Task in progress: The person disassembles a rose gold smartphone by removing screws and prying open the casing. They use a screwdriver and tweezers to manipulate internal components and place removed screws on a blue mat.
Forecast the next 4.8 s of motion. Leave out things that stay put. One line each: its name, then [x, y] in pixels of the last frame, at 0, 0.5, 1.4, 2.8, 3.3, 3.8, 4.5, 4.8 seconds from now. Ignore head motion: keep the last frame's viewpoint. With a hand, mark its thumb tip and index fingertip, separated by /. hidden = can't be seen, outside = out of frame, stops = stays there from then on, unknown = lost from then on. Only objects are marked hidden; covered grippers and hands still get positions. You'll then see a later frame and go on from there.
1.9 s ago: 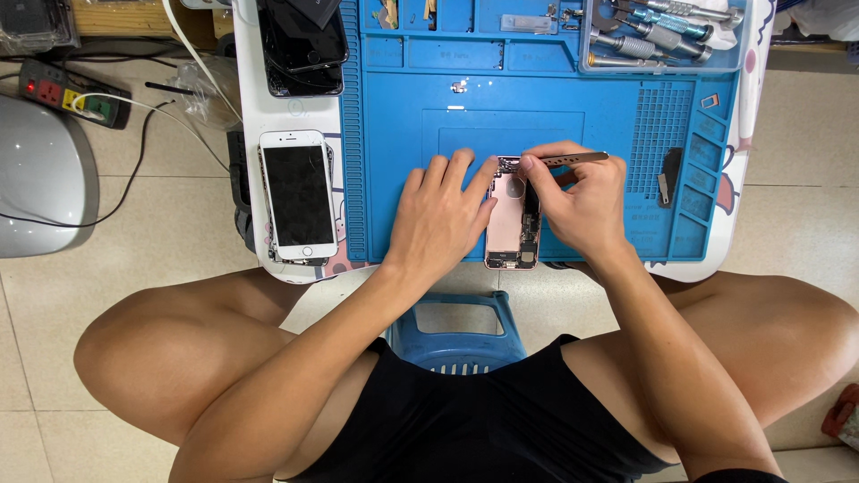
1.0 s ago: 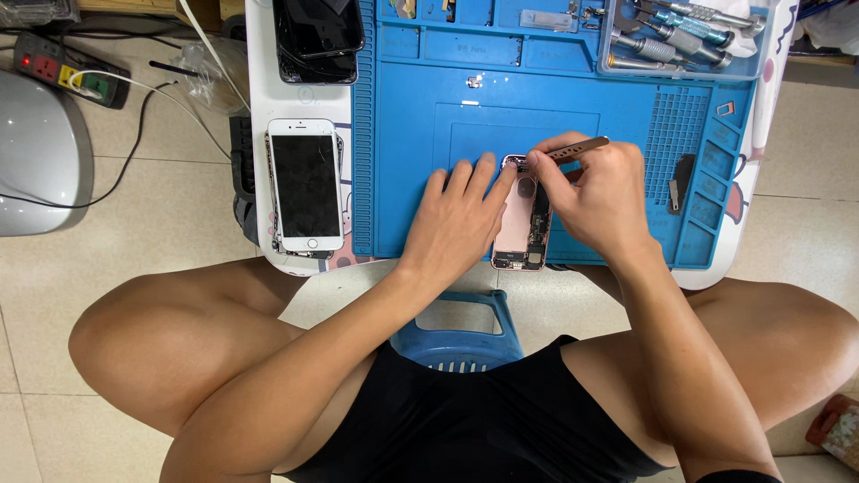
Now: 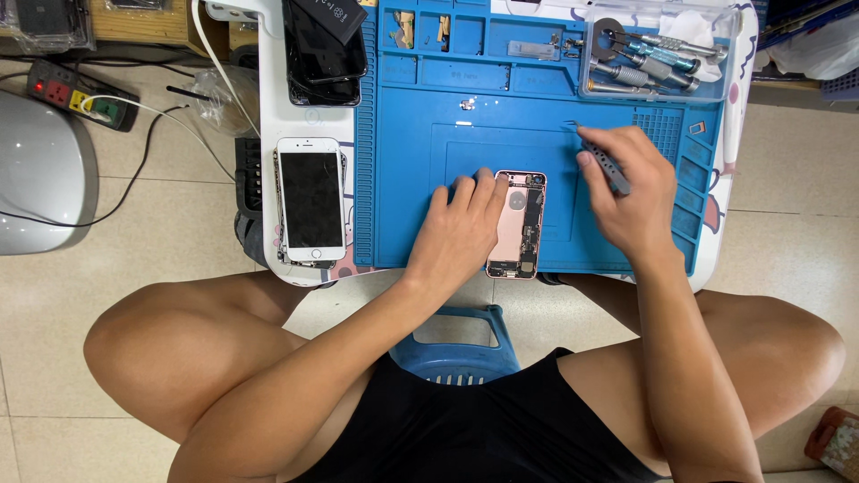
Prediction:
curved metal tweezers: [600, 158] [576, 174] [581, 156] stops
silver precision screwdriver with grey grip: [655, 67] [655, 67] [655, 67] [670, 122] [738, 109] [643, 190] [623, 199] [619, 199]
left hand: [489, 215]/[501, 179] [490, 219]/[503, 180] [494, 143]/[494, 140] [487, 86]/[491, 99] [571, 141]/[580, 144] [529, 191]/[537, 193] stops
right hand: [586, 145]/[578, 130] [597, 170]/[565, 157] [727, 79]/[721, 78] [659, 130]/[659, 119] [735, 101]/[708, 100] [616, 189]/[617, 178] [596, 197]/[602, 188] [590, 199]/[597, 190]

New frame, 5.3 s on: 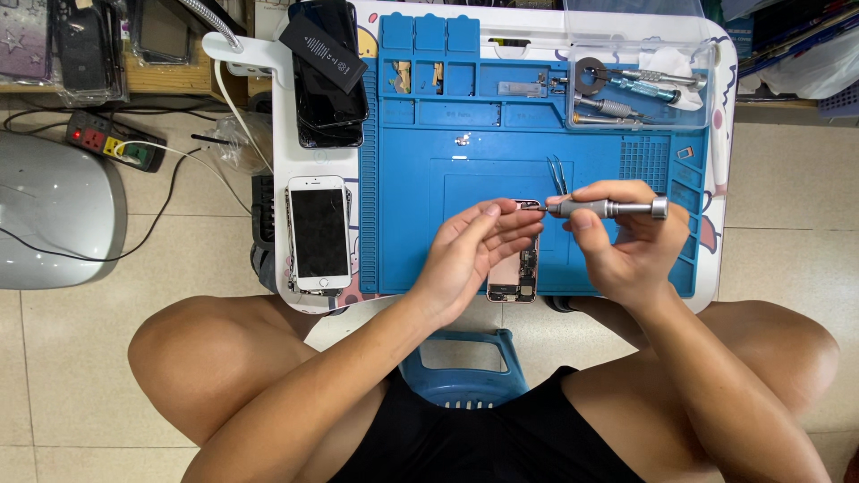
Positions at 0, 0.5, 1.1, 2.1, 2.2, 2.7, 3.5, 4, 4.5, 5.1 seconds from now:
silver precision screwdriver with grey grip: [595, 209] [598, 164] [588, 169] [547, 196] [546, 196] [547, 194] [546, 196] [548, 195] [607, 163] [634, 101]
left hand: [492, 208]/[517, 204] [450, 171]/[457, 165] [460, 178]/[468, 171] [476, 195]/[480, 184] [478, 196]/[481, 184] [479, 198]/[482, 186] [483, 206]/[487, 193] [485, 208]/[487, 195] [503, 233]/[498, 201] [520, 263]/[508, 213]
right hand: [572, 209]/[576, 200] [583, 161]/[578, 158] [570, 167]/[567, 162] [529, 198]/[528, 189] [529, 198]/[528, 189] [530, 198]/[528, 190] [529, 199]/[528, 190] [530, 198]/[529, 190] [586, 154]/[588, 143] [648, 113]/[646, 93]

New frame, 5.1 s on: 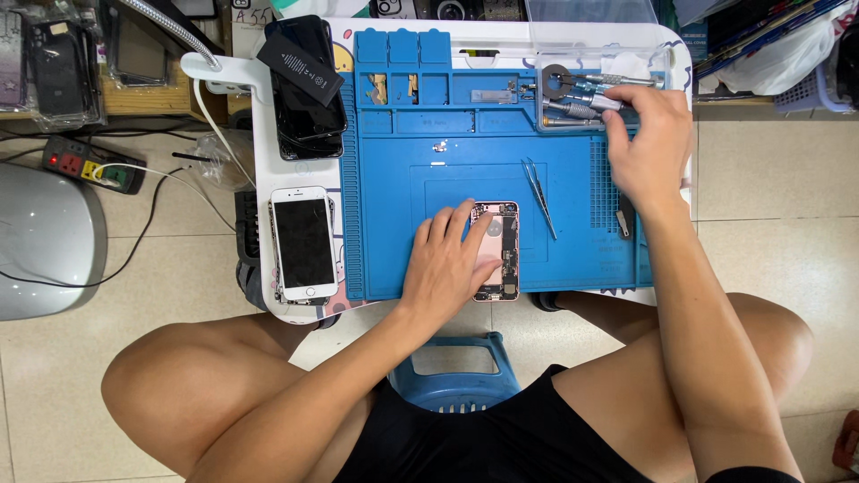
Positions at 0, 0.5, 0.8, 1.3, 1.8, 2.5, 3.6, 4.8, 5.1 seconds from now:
curved metal tweezers: [541, 199] [541, 199] [540, 184] [553, 199] [567, 200] [522, 207] [540, 183] [523, 173] [524, 173]
right hand: [610, 113]/[607, 94] [550, 169]/[557, 168] [538, 191]/[547, 187] [538, 189]/[546, 172] [530, 194]/[529, 194] [496, 204]/[499, 204] [510, 183]/[505, 192] [499, 177]/[505, 194] [499, 178]/[505, 194]

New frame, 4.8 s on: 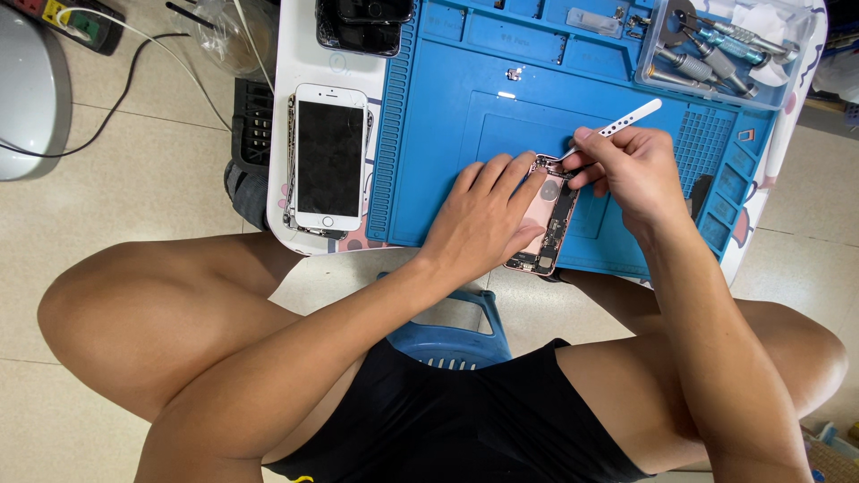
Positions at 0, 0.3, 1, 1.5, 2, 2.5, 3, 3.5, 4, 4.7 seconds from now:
curved metal tweezers: [608, 130] [609, 130] [610, 132] [618, 144] [606, 159] [603, 160] [666, 138] [656, 140] stops
silver precision screwdriver with grey grip: [718, 64] [718, 64] [718, 64] [718, 64] [718, 64] [718, 64] [718, 64] [718, 64] [716, 59] [644, 140]
right hand: [577, 130]/[575, 152] [576, 131]/[575, 151] [579, 133]/[576, 150] [585, 141]/[580, 148] [572, 152]/[567, 157] [573, 152]/[566, 158] [627, 125]/[624, 118] [665, 128]/[646, 111] [726, 66]/[735, 63] [643, 135]/[641, 137]

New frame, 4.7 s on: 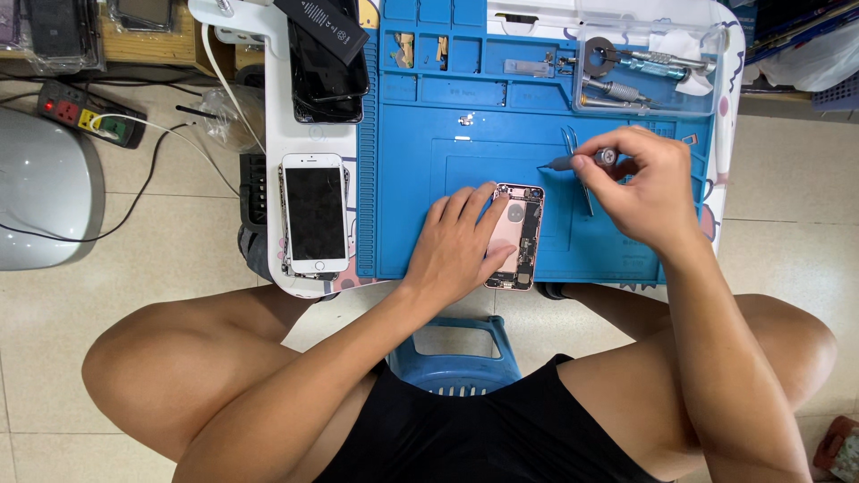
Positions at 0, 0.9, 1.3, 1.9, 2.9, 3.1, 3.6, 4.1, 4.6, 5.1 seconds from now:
silver precision screwdriver with grey grip: [581, 161] [540, 173] [541, 173] [535, 180] [634, 123] [669, 94] [640, 80] stops
left hand: [515, 246]/[505, 195] [510, 249]/[502, 196] [512, 248]/[503, 196] [512, 249]/[502, 199] [477, 185]/[476, 178] [472, 178]/[469, 183] [495, 181]/[497, 182] [510, 186]/[517, 175] stops
right hand: [578, 156]/[577, 159] [523, 176]/[524, 166] [524, 179]/[525, 169] [515, 177]/[531, 154] [609, 110]/[642, 113] [655, 87]/[663, 76] [647, 85]/[643, 75] [532, 183]/[524, 175] [525, 194]/[518, 186] [529, 187]/[523, 187]

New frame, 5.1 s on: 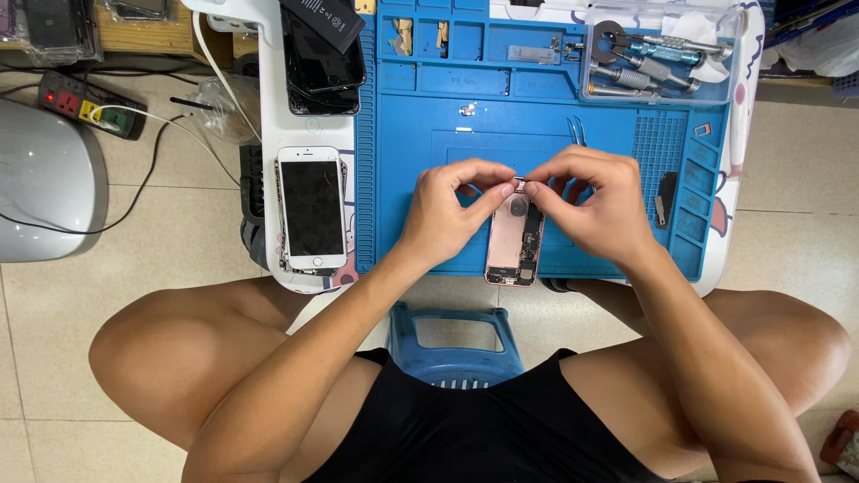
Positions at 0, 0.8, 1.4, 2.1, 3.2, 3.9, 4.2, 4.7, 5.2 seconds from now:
curved metal tweezers: [580, 136] [580, 136] [580, 136] [580, 136] [580, 136] [574, 141] [572, 143] [539, 164] [528, 172]
left hand: [510, 186]/[515, 175] [508, 189]/[513, 184] [502, 186]/[508, 183] [494, 206]/[489, 186] [490, 209]/[500, 195] [490, 211]/[499, 192] [490, 218]/[503, 182] [491, 227]/[504, 184] [495, 227]/[505, 185]
right hand: [530, 182]/[523, 182] [524, 186]/[519, 185] [519, 185]/[515, 185] [512, 181]/[517, 181] [513, 176]/[510, 176] [534, 152]/[537, 155] [568, 148]/[587, 140] [537, 165]/[532, 160] [527, 174]/[523, 171]

